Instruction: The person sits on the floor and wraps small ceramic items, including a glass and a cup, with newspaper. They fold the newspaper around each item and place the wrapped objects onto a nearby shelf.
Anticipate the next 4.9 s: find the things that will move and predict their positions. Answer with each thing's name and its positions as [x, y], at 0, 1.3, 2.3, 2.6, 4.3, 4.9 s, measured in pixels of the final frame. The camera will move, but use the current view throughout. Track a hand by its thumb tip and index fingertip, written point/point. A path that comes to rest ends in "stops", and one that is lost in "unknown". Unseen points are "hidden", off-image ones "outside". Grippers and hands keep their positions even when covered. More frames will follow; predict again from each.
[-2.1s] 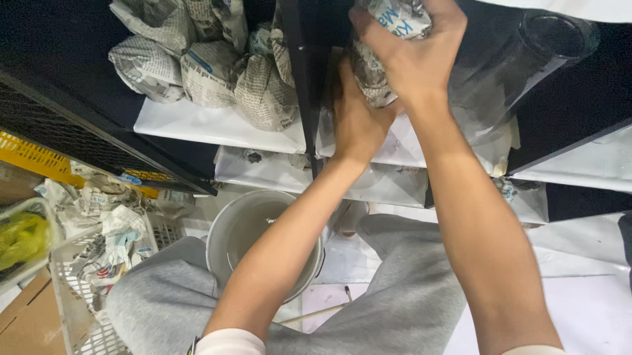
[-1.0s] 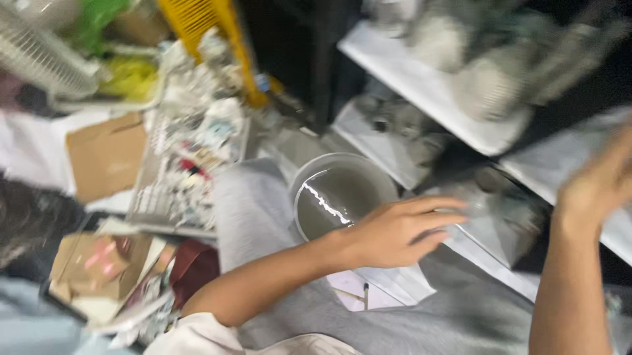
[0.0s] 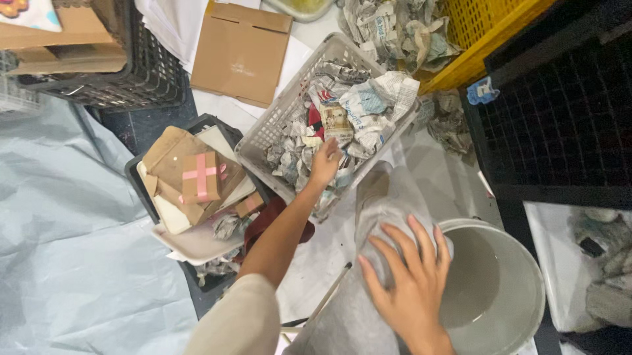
left hand: [338, 150]/[333, 135] [326, 142]/[340, 117] [289, 122]/[280, 112] [363, 147]/[391, 131] [375, 141]/[355, 118] [353, 172]/[365, 138]
right hand: [363, 260]/[372, 240] [357, 263]/[365, 247] [358, 260]/[367, 244] [360, 262]/[368, 245] [378, 281]/[378, 263] [379, 280]/[379, 263]

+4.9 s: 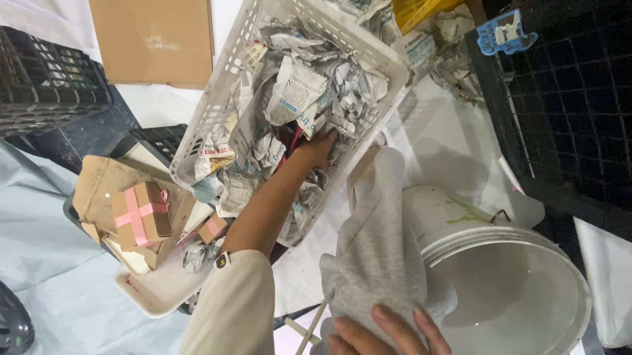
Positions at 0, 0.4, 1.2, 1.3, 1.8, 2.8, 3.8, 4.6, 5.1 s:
newspaper sheet with blue headline and drop logo: hidden hidden [303, 308] outside [226, 343] [256, 292] outside outside outside
left hand: [324, 172]/[336, 131] [329, 144]/[330, 130] [275, 323]/[270, 296] outside/[266, 340] [211, 319]/[223, 302] [227, 261]/[252, 243] outside outside outside
right hand: outside/[341, 340] [336, 354]/[340, 335] outside outside [259, 346]/[262, 317] [267, 328]/[273, 302] outside outside outside

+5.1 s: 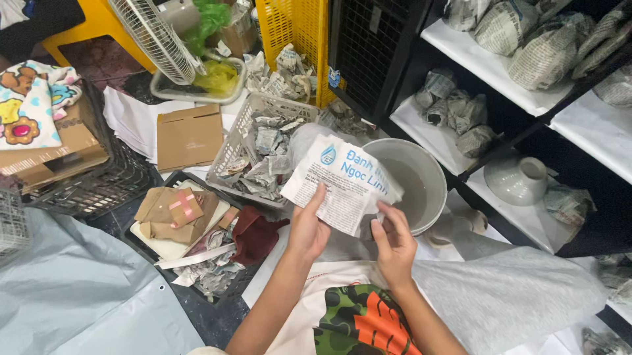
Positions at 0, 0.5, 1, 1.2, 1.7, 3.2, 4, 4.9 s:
newspaper sheet with blue headline and drop logo: [341, 184] [371, 206] [443, 244] [446, 253] [460, 257] [343, 213] [353, 216] [351, 217]
left hand: [322, 188]/[324, 173] [356, 205]/[348, 180] [405, 225]/[420, 225] [416, 242]/[422, 230] [421, 245]/[424, 223] [308, 273]/[341, 243] [314, 272]/[355, 260] [319, 281]/[353, 264]
right hand: [375, 223]/[379, 206] [411, 220]/[418, 209] [475, 280]/[479, 273] [479, 292]/[484, 285] [502, 301]/[507, 299] [379, 276]/[372, 258] outside unknown

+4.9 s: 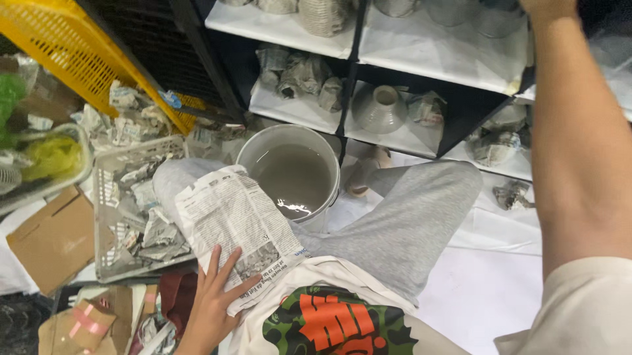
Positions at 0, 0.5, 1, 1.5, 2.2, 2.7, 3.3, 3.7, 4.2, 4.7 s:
tall clear glass: hidden hidden [425, 80] [279, 253] [270, 262] [264, 272] [249, 276] [255, 287] [266, 290] [267, 286]
newspaper sheet with blue headline and drop logo: [239, 232] [237, 235] [238, 233] [242, 235] [234, 237] [228, 245] [218, 258] [233, 283] [255, 296] [255, 293]
left hand: [240, 311]/[261, 276] [234, 313]/[253, 281] [242, 307]/[248, 284] [248, 307]/[244, 299] [238, 309]/[219, 301] [242, 306]/[186, 276] [227, 299]/[209, 272] [239, 316]/[217, 272] [245, 319]/[246, 296] [259, 326]/[248, 295]

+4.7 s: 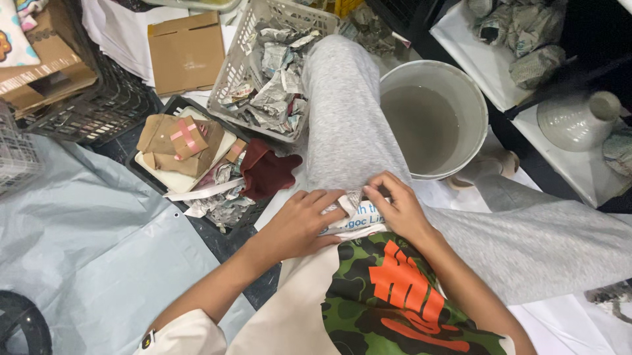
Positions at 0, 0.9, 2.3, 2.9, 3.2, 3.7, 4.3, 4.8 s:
tall clear glass: [348, 215] [331, 211] [345, 211] [371, 166] [365, 166] [342, 180] [321, 186] [319, 173]
newspaper sheet with blue headline and drop logo: [348, 215] [331, 211] [347, 211] [371, 169] [362, 163] [340, 180] [316, 181] [313, 167]
small newspaper piece with black and blue lettering: hidden hidden [201, 35] [331, 102] [390, 142] [367, 154] [342, 206] [344, 192]
left hand: [339, 245]/[346, 213] [341, 205]/[346, 194] [209, 55]/[171, 48] [310, 139]/[314, 132] [341, 191]/[343, 175] [324, 208]/[325, 179] [323, 193]/[327, 170] [327, 176]/[327, 156]
right hand: [367, 191]/[371, 191] [339, 233]/[340, 174] [360, 232]/[364, 195] [378, 192]/[374, 173] [363, 187]/[373, 167] [347, 195]/[350, 179] [346, 188]/[353, 188] [327, 205]/[354, 157]

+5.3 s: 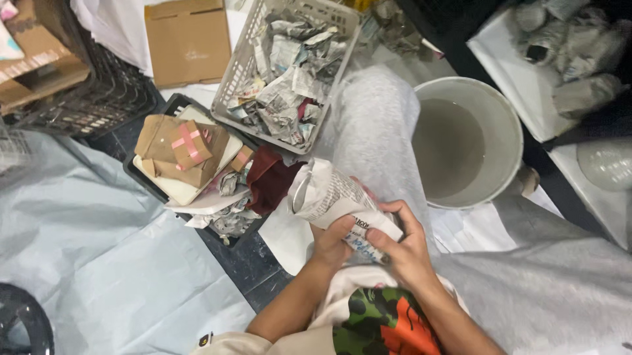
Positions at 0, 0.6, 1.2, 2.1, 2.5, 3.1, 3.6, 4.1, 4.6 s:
tall clear glass: [341, 207] [396, 193] [410, 174] [391, 110] [399, 132] [384, 137] [403, 150] [410, 142] [436, 145]
newspaper sheet with blue headline and drop logo: [328, 194] [393, 177] [408, 158] [395, 94] [399, 117] [385, 124] [409, 119] [420, 100] [444, 118]
small newspaper piece with black and blue lettering: [367, 235] [415, 214] [418, 195] [436, 136] [425, 153] [399, 160] [403, 164] [408, 144] [432, 149]
crumpled newspaper strip with blue logo: [286, 99] [286, 99] [279, 82] [357, 182] [373, 185] [425, 222] [385, 230] [394, 221] [446, 184]
left hand: [350, 225]/[349, 181] [326, 137]/[318, 117] [293, 82]/[289, 87] [352, 125]/[381, 137] [349, 117]/[393, 139] [378, 137]/[409, 157] [411, 197]/[415, 151] [415, 182]/[418, 159] [420, 179]/[426, 172]
right hand: [365, 235]/[375, 204] [395, 225]/[392, 206] [410, 200]/[409, 179] [417, 166]/[410, 107] [397, 172]/[398, 137] [383, 173]/[393, 127] [396, 172]/[396, 157] [424, 220]/[435, 194] [447, 178]/[462, 168]

